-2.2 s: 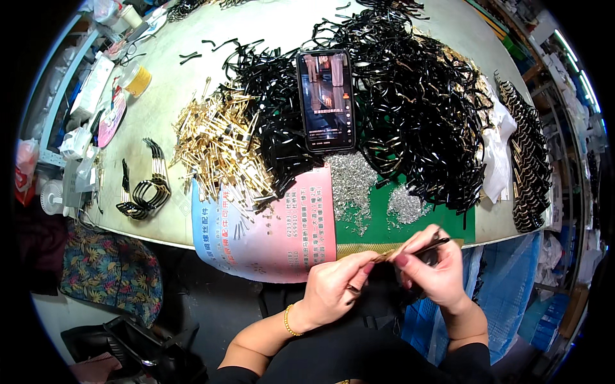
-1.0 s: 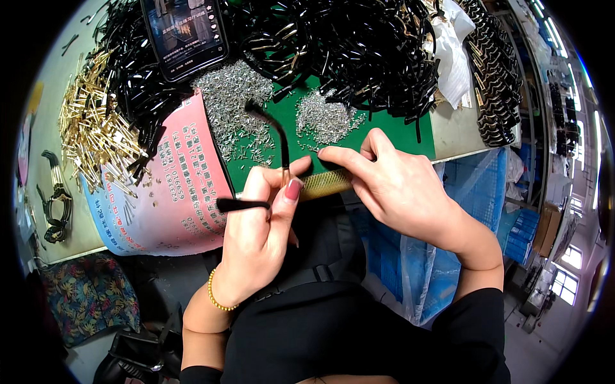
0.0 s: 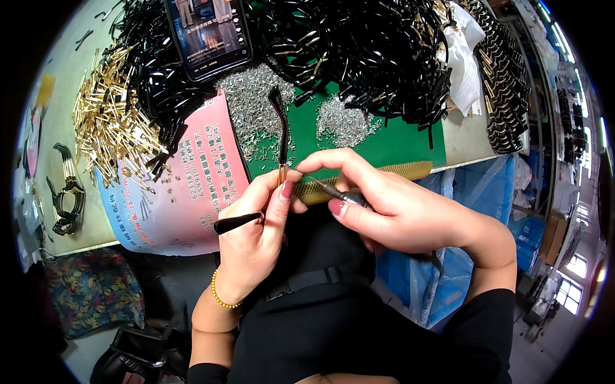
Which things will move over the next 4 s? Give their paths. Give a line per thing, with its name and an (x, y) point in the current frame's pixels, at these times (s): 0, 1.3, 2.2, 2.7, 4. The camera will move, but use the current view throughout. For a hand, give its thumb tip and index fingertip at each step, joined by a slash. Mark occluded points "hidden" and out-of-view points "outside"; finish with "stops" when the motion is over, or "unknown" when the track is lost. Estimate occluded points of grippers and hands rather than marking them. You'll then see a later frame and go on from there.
black electric screwdriver: (357, 202) (463, 57) (378, 160) (335, 174) (335, 163)
black eyeglass frame: hidden hidden hidden (229, 187) (238, 219)
black and gold temple arm: (285, 132) (159, 152) (180, 147) (193, 144) (147, 133)
black and gold temple arm: (240, 222) (183, 244) (146, 325) hidden (163, 151)
left hand: (286, 186)/(293, 173) (198, 177)/(196, 163) (131, 269)/(121, 228) (197, 196)/(202, 183) (197, 151)/(199, 138)
right hand: (339, 207)/(307, 166) outside/(445, 16) (313, 168)/(332, 144) (344, 179)/(326, 156) (340, 181)/(289, 144)

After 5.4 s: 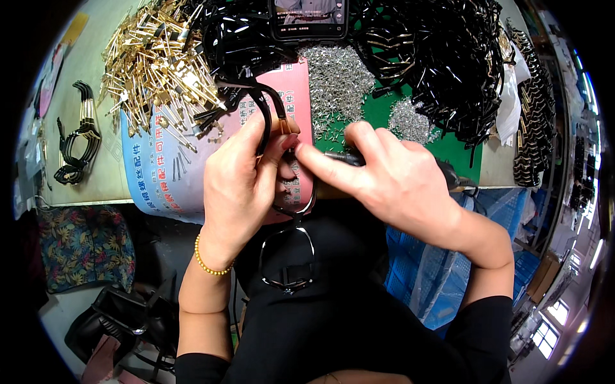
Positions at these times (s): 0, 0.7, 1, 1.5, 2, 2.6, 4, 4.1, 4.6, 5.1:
black electric screwdriver: (370, 161) (396, 164) (399, 161) (391, 160) hidden hidden (391, 201) (388, 201) (470, 195) (514, 112)
black eyeglass frame: (291, 221) (275, 138) (275, 138) (275, 131) (278, 115) (276, 115) (75, 162) (71, 171) hidden (530, 26)
black and gold temple arm: (272, 94) (254, 21) (254, 21) (239, 12) (224, 5) (193, 21) hidden hidden hidden hidden
black and gold temple arm: (265, 117) (129, 91) (144, 187) (258, 266) (223, 247) (275, 190) hidden hidden hidden hidden
stack of black and gold eyeglasses: (77, 144) (77, 144) (77, 144) (77, 144) (77, 144) (77, 144) (76, 155) (74, 165) hidden (546, 38)
left hand: (282, 137)/(285, 129) (148, 113)/(171, 85) (172, 176)/(166, 159) (286, 220)/(271, 223) (271, 197)/(264, 197) (275, 202)/(276, 193) (102, 142)/(95, 141) (102, 140)/(90, 141) unknown
right hand: (345, 170)/(318, 144) (392, 181)/(358, 146) (393, 177)/(360, 138) (383, 178)/(341, 139) (357, 208)/(313, 172) (357, 209)/(306, 178) (373, 183)/(359, 169) (371, 181)/(357, 170) (464, 172)/(433, 169) (524, 69)/(520, 78)

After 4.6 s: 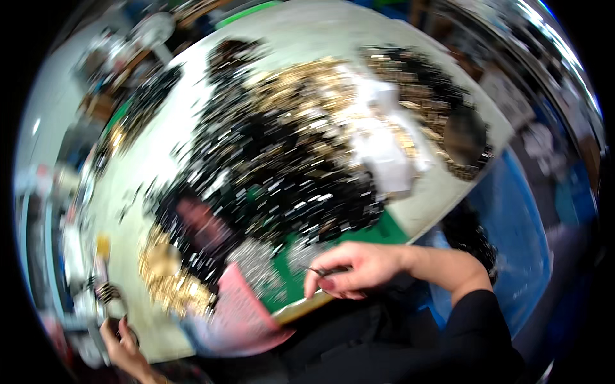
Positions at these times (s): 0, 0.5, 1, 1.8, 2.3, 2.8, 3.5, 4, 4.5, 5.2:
black electric screwdriver: (356, 283) (383, 164) (388, 160) (370, 227) (383, 269) (353, 294) (329, 303) (335, 288) (330, 285) (349, 327)
black eyeglass frame: (111, 300) (374, 27) (391, 55) hidden hidden hidden hidden hidden hidden hidden
stack of black and gold eyeglasses: (108, 294) (386, 21) (401, 48) hidden hidden hidden hidden hidden hidden hidden
black and gold temple arm: hidden hidden hidden hidden (358, 242) (346, 272) (322, 294) (268, 276) (280, 278) (296, 277)
left hand: (125, 316)/(114, 309) (384, 31)/(369, 18) (408, 47)/(387, 45) (189, 273)/(193, 264) (194, 299)/(190, 293) (176, 295)/(176, 289) (311, 326)/(314, 318) (281, 308)/(284, 299) (289, 309)/(292, 300) (297, 306)/(288, 294)
right hand: (322, 281)/(310, 288) (364, 114)/(363, 131) (378, 107)/(375, 121) (341, 200)/(354, 189) (356, 249)/(359, 239) (331, 288)/(330, 281) (305, 311)/(308, 303) (345, 289)/(321, 278) (343, 288)/(316, 278) (307, 309)/(303, 295)

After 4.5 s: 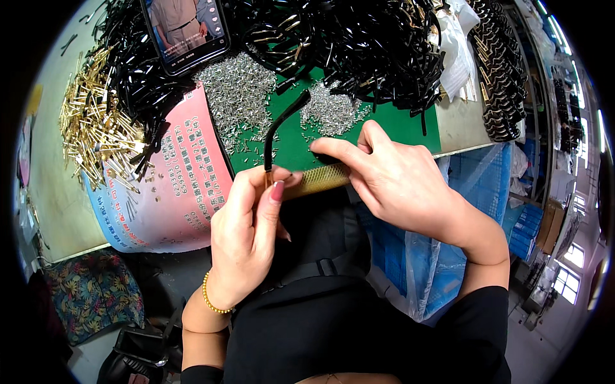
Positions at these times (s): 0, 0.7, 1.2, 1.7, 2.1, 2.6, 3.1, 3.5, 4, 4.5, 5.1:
black electric screwdriver: (341, 163) (384, 236) (181, 81) (247, 130) (366, 173) (365, 186) (372, 159) (343, 162) (340, 196) (382, 242) outside
black and gold temple arm: (273, 130) (297, 136) (82, 185) (140, 217) (209, 244) (299, 267) (249, 259) (246, 249) (254, 242) (293, 257) (157, 248)
black and gold temple arm: hidden hidden hidden hidden (337, 166) (351, 175) (245, 149) (246, 138) (261, 127) (279, 144) (106, 160)
left hand: (275, 187)/(281, 172) (281, 184)/(276, 161) (99, 199)/(89, 183) (130, 188)/(120, 185) (203, 199)/(207, 179) (309, 212)/(311, 200) (258, 192)/(257, 186) (258, 185)/(260, 176) (265, 185)/(268, 167) (262, 192)/(262, 169) (141, 176)/(144, 154)
right hand: (356, 173)/(326, 147) (322, 192)/(305, 167) (202, 97)/(194, 78) (228, 148)/(221, 117) (320, 183)/(321, 171) (326, 192)/(339, 181) (362, 176)/(332, 150) (360, 174)/(327, 146) (320, 198)/(292, 162) (309, 205)/(292, 169) outside

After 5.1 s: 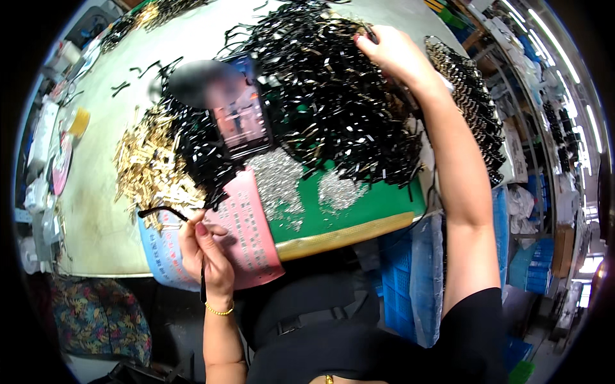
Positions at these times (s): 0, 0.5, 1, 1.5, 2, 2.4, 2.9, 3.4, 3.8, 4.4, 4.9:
black electric screwdriver: (402, 88) (279, 263) (339, 226) (338, 222) (320, 238) (312, 235) (306, 230) (325, 218) (317, 225) (342, 222) (329, 224)
black and gold temple arm: (203, 283) (204, 298) (206, 289) (174, 202) (221, 216) (221, 226) (224, 221) (234, 213) (212, 191) (153, 257) (247, 318)
black and gold temple arm: (168, 209) (173, 208) (178, 207) (168, 183) (227, 200) (225, 211) (224, 210) (239, 201) (221, 178) (210, 146) (205, 147)
black eyeglass frame: hidden (258, 261) (256, 244) (255, 245) (275, 280) (276, 279) (275, 281) (270, 283) (262, 246) (242, 230) (243, 223)
left hand: (198, 228)/(200, 212) (207, 236)/(206, 217) (223, 215)/(229, 200) (208, 201)/(208, 187) (247, 228)/(249, 215) (247, 232)/(250, 224) (247, 231)/(247, 225) (248, 227)/(250, 221) (233, 196)/(234, 188) (170, 251)/(171, 239) (260, 282)/(250, 285)
right hand: (360, 38)/(374, 48) (271, 269)/(266, 253) (335, 238)/(304, 221) (325, 232)/(303, 216) (322, 252)/(278, 235) (315, 248)/(274, 237) (307, 245)/(269, 231) (292, 239)/(267, 220) (303, 240)/(289, 204) (336, 236)/(306, 217) (328, 240)/(286, 220)

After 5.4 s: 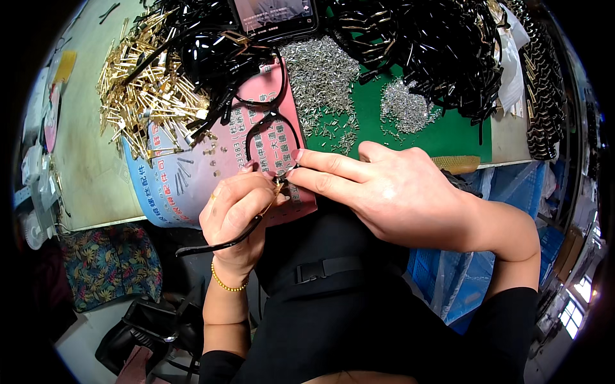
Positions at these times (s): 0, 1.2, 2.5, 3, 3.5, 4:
black electric screwdriver: hidden (434, 150) (521, 112) (458, 177) (439, 192) (436, 166)
black and gold temple arm: (235, 240) (247, 242) (74, 191) stops
black and gold temple arm: (178, 38) (149, 64) (85, 145) stops
black eyeglass frame: (269, 111) (264, 113) (89, 197) stops
black and gold temple arm: hidden hidden (498, 90) (460, 159) (423, 182) (374, 93)
left hand: (271, 191)/(268, 192) (273, 190)/(269, 192) (150, 122)/(147, 117) (326, 193)/(332, 190) (367, 209)/(369, 199) (363, 148)/(367, 129)
right hand: (361, 197)/(313, 169) (333, 181)/(302, 160) (487, 99)/(487, 87) (429, 159)/(438, 153) (398, 196)/(401, 182) (429, 174)/(408, 145)

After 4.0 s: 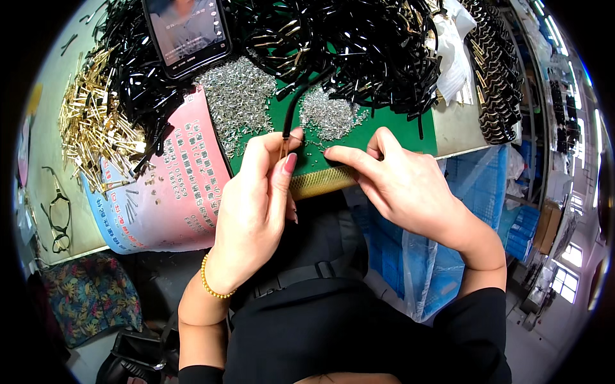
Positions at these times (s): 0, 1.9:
black electric screwdriver: (370, 168) (256, 115)
black and gold temple arm: (292, 106) (122, 192)
left hand: (285, 162)/(289, 142) (115, 187)/(114, 177)
right hand: (364, 177)/(338, 151) (166, 145)/(162, 132)

